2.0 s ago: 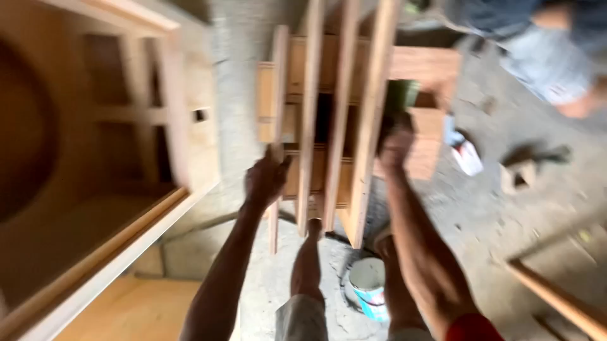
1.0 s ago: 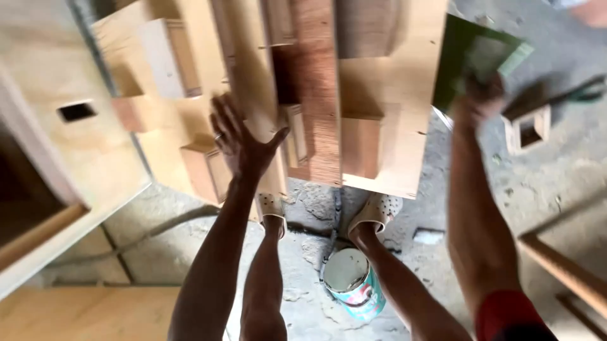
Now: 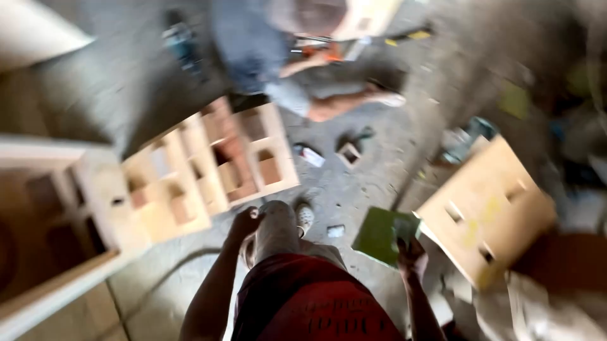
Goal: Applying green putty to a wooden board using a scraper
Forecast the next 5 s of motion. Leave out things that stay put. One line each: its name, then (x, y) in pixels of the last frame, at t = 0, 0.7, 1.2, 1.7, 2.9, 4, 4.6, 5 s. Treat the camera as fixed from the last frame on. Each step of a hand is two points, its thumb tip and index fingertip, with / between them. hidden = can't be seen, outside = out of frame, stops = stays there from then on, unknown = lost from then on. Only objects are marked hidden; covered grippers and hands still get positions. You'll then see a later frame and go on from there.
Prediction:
green square mixing board: (384, 237) (537, 256) outside outside hidden hidden hidden hidden
narrow metal scraper: (403, 232) (563, 257) outside outside hidden hidden hidden hidden
left hand: (264, 215)/(257, 211) (334, 201)/(321, 199) (455, 104)/(433, 101) outside unknown
right hand: (399, 243)/(402, 239) (549, 262)/(555, 278) outside outside unknown

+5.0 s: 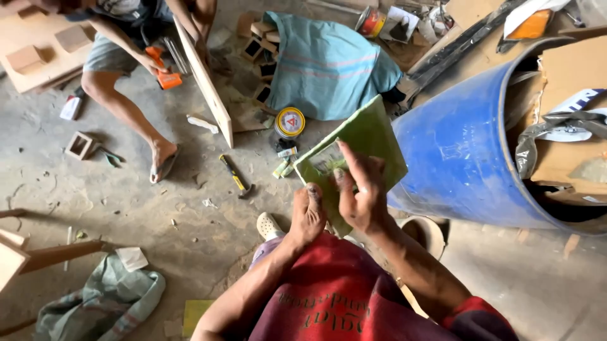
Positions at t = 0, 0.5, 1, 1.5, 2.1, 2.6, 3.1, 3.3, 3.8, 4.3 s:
green square mixing board: (356, 159) (350, 191) (328, 173) (322, 168) (304, 168) (216, 195) (279, 217) (284, 207) (284, 200) (284, 200)
narrow metal scraper: (329, 161) (379, 143) (371, 136) (302, 161) (323, 141) (346, 163) (299, 152) (282, 151) (259, 155) (266, 157)
left hand: (314, 185)/(317, 208) (348, 215)/(337, 224) (307, 199)/(303, 212) (284, 190)/(293, 194) (273, 182)/(289, 197) (209, 211)/(209, 214) (264, 217)/(266, 219) (274, 206)/(271, 207) (265, 159)/(269, 158) (264, 162)/(266, 162)
right hand: (336, 170)/(338, 142) (378, 145)/(387, 119) (374, 137)/(386, 116) (308, 169)/(307, 145) (329, 149)/(333, 125) (343, 163)/(352, 149) (301, 153)/(299, 145) (283, 152)/(280, 144) (265, 146)/(262, 144) (275, 140)/(271, 128)

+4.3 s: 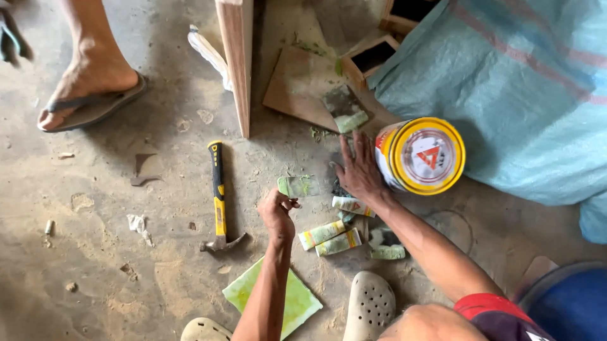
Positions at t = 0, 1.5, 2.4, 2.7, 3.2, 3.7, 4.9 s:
narrow metal scraper: (296, 187) (311, 189) (296, 200) (315, 204) (281, 195) (303, 213) (311, 160)
wide metal scraper: (345, 108) (347, 191) (346, 226) (341, 235) (341, 233) (345, 226) (383, 174)
left hand: (286, 194)/(290, 197) (303, 195)/(299, 193) (294, 212)/(296, 206) (322, 218)/(319, 208) (280, 196)/(281, 195) (301, 215)/(304, 217) (308, 171)/(309, 164)
right hand: (336, 163)/(343, 137) (366, 177)/(361, 163) (363, 214)/(356, 202) (357, 221)/(350, 210) (366, 221)/(359, 211) (365, 212)/(359, 202) (392, 177)/(410, 140)

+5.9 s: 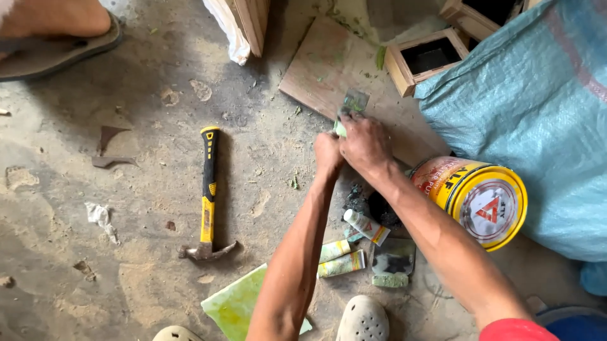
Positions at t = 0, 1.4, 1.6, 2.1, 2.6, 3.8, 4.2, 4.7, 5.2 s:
narrow metal scraper: (352, 107) (347, 107) (350, 114) (339, 116) (363, 133) (357, 106) (360, 97) (356, 94) (354, 97)
wide metal scraper: (341, 126) (343, 121) (338, 134) (355, 118) (394, 112) (380, 136) (351, 126) (348, 107) (342, 120)
left hand: (347, 139)/(347, 144) (347, 140)/(341, 149) (339, 138)/(334, 148) (336, 136)/(319, 133) (342, 132)/(344, 127) (351, 144)/(359, 137) (350, 147)/(359, 131) (352, 155)/(357, 129) (349, 157)/(350, 132)
right hand: (346, 140)/(342, 121) (351, 129)/(348, 125) (344, 148)/(341, 141) (358, 123)/(355, 99) (399, 121)/(401, 114) (383, 138)/(375, 120) (357, 140)/(355, 118) (352, 114)/(353, 100) (347, 106)/(345, 131)

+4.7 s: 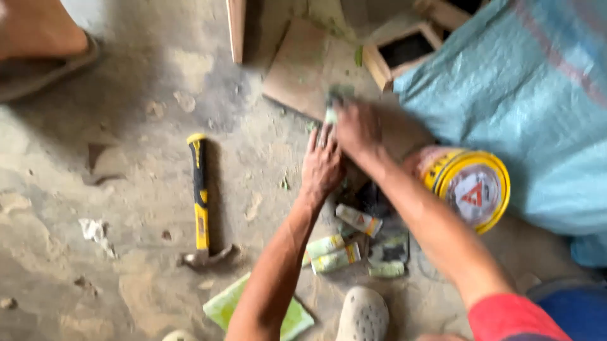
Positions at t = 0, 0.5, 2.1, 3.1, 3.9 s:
narrow metal scraper: (339, 98) (336, 101) (291, 236) (268, 217) (310, 275)
wide metal scraper: (331, 112) (327, 125) (296, 121) (353, 255) (321, 309)
left hand: (341, 160)/(343, 133) (338, 162)/(337, 137) (298, 253)/(289, 256) (259, 227)/(273, 235) (289, 284)/(303, 276)
right hand: (336, 118)/(336, 104) (330, 111)/(331, 135) (295, 116)/(300, 111) (358, 268)/(347, 241) (361, 333)/(348, 309)

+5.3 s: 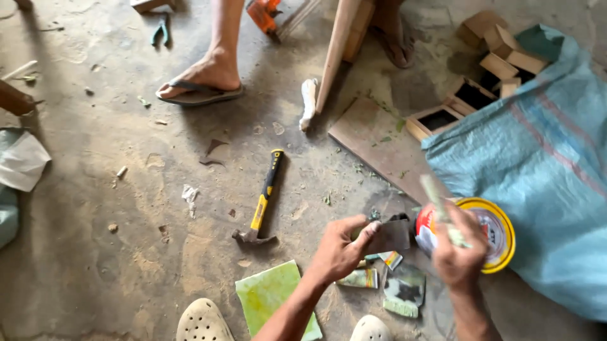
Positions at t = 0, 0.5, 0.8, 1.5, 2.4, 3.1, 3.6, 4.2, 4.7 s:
narrow metal scraper: (387, 237) hidden hidden hidden hidden hidden (447, 340) (467, 330) (398, 278)
wide metal scraper: (442, 210) (400, 248) (369, 233) (380, 251) (388, 265) (388, 265) (396, 262) (437, 234) (323, 204)
left hand: (375, 226)/(369, 243) (358, 231)/(362, 224) (363, 216)/(360, 226) (376, 233)/(373, 236) (379, 247)/(382, 245) (379, 241)/(382, 235) (348, 215)/(361, 233) (437, 180)/(441, 151) (298, 203)/(305, 199)
right hand: (439, 226)/(439, 206) (416, 260)/(419, 239) (390, 274)/(380, 265) (386, 265)/(380, 267) (401, 277)/(392, 280) (399, 273)/(395, 277) (406, 277)/(413, 289) (440, 252)/(455, 273) (338, 208)/(347, 218)

